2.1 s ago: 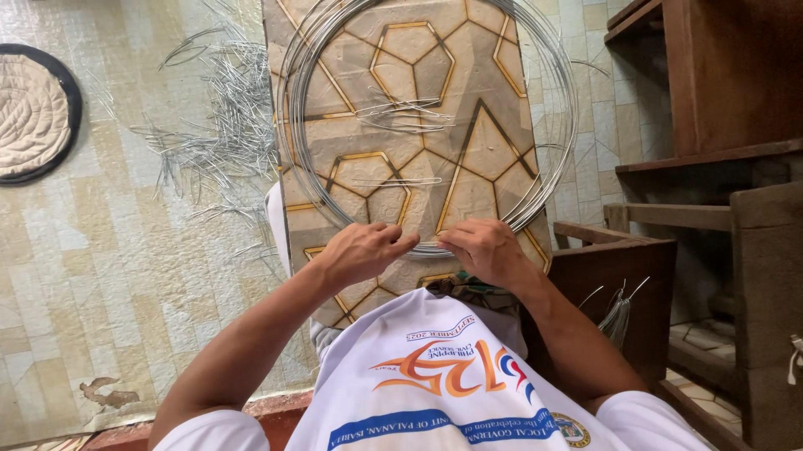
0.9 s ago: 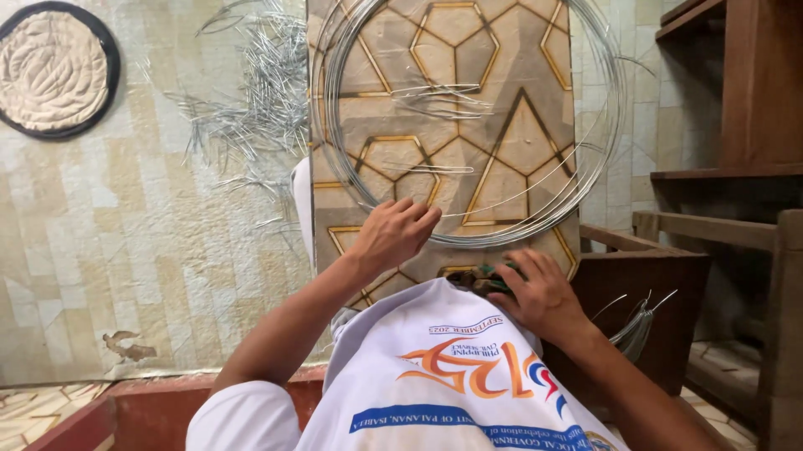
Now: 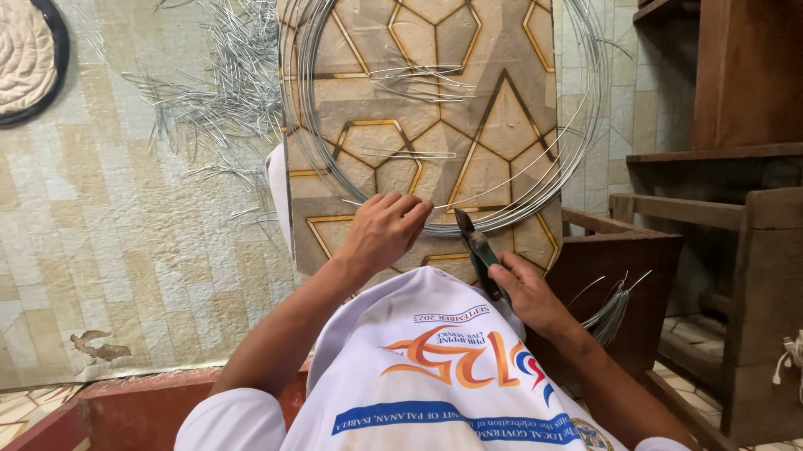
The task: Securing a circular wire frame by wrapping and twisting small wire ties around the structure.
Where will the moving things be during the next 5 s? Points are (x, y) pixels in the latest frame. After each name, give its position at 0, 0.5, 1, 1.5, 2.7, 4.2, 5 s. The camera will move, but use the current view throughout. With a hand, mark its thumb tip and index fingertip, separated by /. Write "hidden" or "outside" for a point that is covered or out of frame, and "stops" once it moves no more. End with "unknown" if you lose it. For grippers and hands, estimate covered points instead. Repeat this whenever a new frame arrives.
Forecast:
green-handled cutting pliers: (479, 252) (474, 248) (475, 247) (477, 248) (490, 259) hidden (519, 272)
short silver wire tie: hidden hidden (401, 213) (439, 217) hidden (454, 233) hidden
left hand: (427, 213)/(427, 211) (429, 218)/(431, 216) (433, 220)/(434, 218) (439, 227)/(436, 225) (446, 234)/(454, 224) (452, 240)/(454, 240) (433, 192)/(436, 190)
right hand: (496, 266)/(485, 273) (484, 259)/(479, 269) (478, 260)/(477, 250) (464, 268)/(471, 266) (497, 276)/(488, 253) (464, 233)/(469, 228) (447, 237)/(451, 231)

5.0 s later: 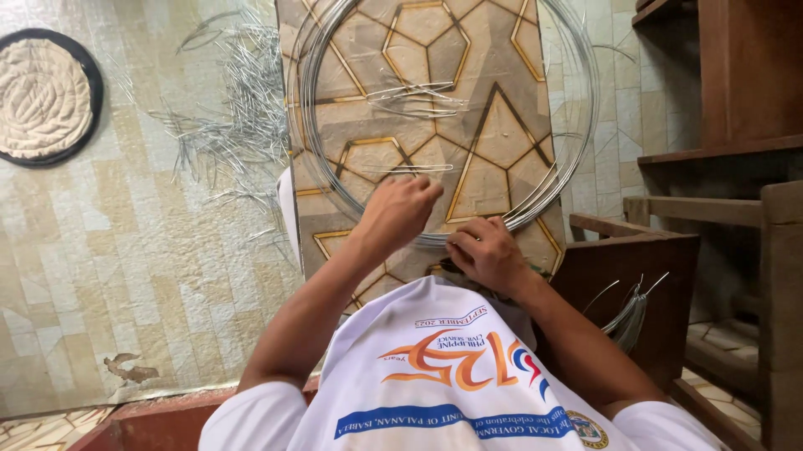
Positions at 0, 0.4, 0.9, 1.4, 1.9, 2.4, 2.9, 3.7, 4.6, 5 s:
large coil of silver wire: (444, 103) (448, 103) (446, 104) (447, 99) (436, 97) (437, 97) (439, 111) (420, 106) stops
short silver wire tie: (413, 168) (436, 167) (391, 177) hidden hidden hidden hidden (385, 196) (399, 202) (390, 199)
left hand: (431, 202)/(434, 201) (438, 170)/(433, 149) (447, 167)/(440, 145) (437, 222)/(424, 209) (368, 218)/(372, 219) (311, 162)/(318, 167) (279, 119)/(293, 119) (380, 185)/(385, 170) (372, 185)/(374, 173) (339, 177)/(345, 169)
right hand: (448, 245)/(451, 240) (445, 245)/(449, 239) (445, 242)/(453, 235) (447, 241)/(453, 230) (473, 222)/(486, 226) (394, 229)/(411, 237) (331, 201)/(351, 220) (401, 204)/(405, 200) (402, 220)/(414, 203) (428, 223)/(427, 203)

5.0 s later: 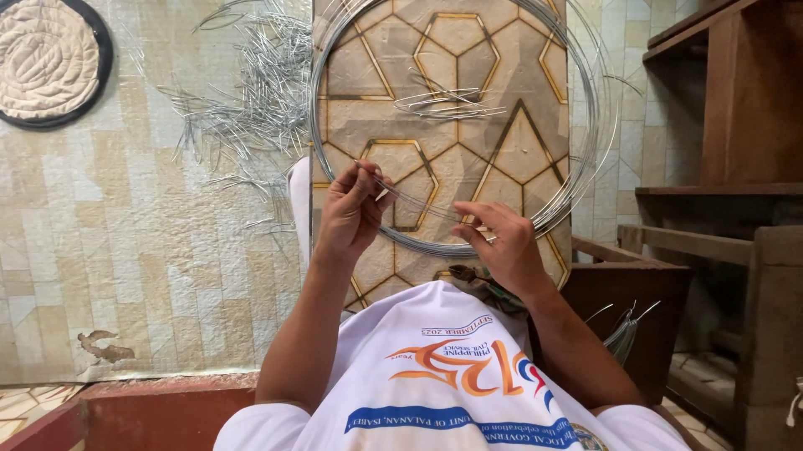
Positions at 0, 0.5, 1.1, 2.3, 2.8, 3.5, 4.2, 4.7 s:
short silver wire tie: (412, 200) (402, 201) (407, 219) (405, 214) (410, 218) (410, 219) (406, 230) (408, 218)
left hand: (365, 173)/(371, 166) (373, 180)/(380, 179) (442, 235)/(439, 226) (441, 229)/(438, 225) (442, 231)/(438, 226) (438, 227)/(436, 225) (435, 232)/(435, 227) (414, 206)/(426, 192)
right hand: (452, 227)/(453, 207) (452, 225)/(451, 223) (450, 235)/(448, 231) stops

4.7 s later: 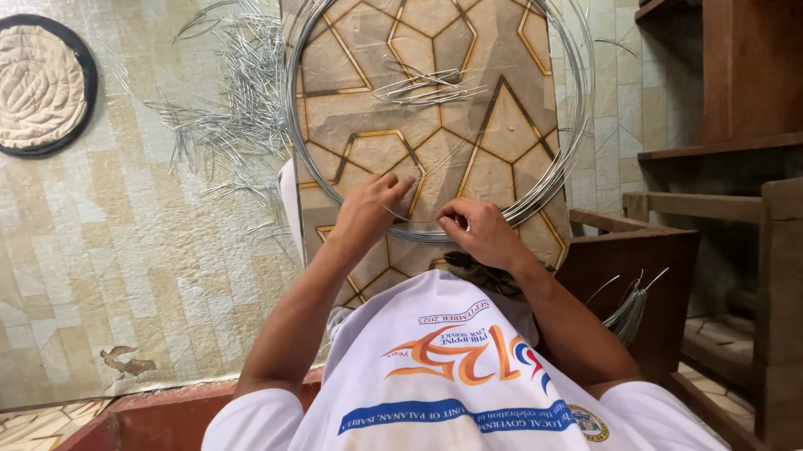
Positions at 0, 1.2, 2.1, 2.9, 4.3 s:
short silver wire tie: (397, 210) (427, 159) stops
left hand: (403, 197)/(413, 182) (435, 233)/(437, 218) (454, 221)/(453, 217) (464, 236)/(460, 228) (466, 234)/(467, 226)
right hand: (442, 221)/(439, 218) (441, 215)/(441, 220) (493, 222)/(503, 227) (458, 228)/(480, 215) (466, 220)/(470, 215)

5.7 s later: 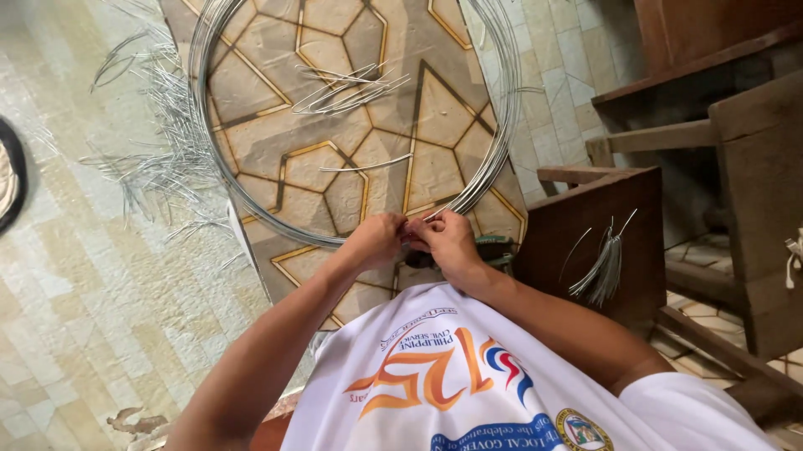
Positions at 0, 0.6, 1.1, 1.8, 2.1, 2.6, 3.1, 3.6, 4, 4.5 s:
large coil of silver wire: (356, 100) (356, 92) (362, 102) (363, 111) (365, 111) (364, 113) (365, 119) stops

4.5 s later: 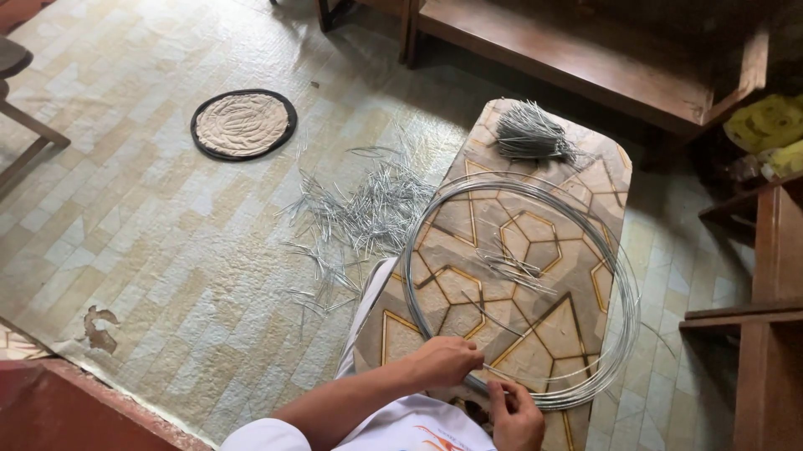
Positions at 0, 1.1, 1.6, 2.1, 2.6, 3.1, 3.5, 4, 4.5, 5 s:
left hand: (477, 370)/(475, 367) (469, 370)/(468, 373) (472, 378)/(462, 381) (460, 380)/(449, 380) (458, 376)/(450, 379) (456, 375)/(452, 375) (466, 376)/(459, 377) (463, 383)/(448, 381) (463, 387)/(458, 388) (466, 382)/(453, 382)
right hand: (494, 382)/(495, 384) (475, 370)/(475, 357) (470, 381)/(477, 366) (463, 379)/(464, 370) (464, 378)/(461, 369) (463, 377)/(462, 366) (472, 376)/(467, 366) (470, 381)/(464, 380) (465, 382)/(467, 381) (467, 371)/(468, 387)

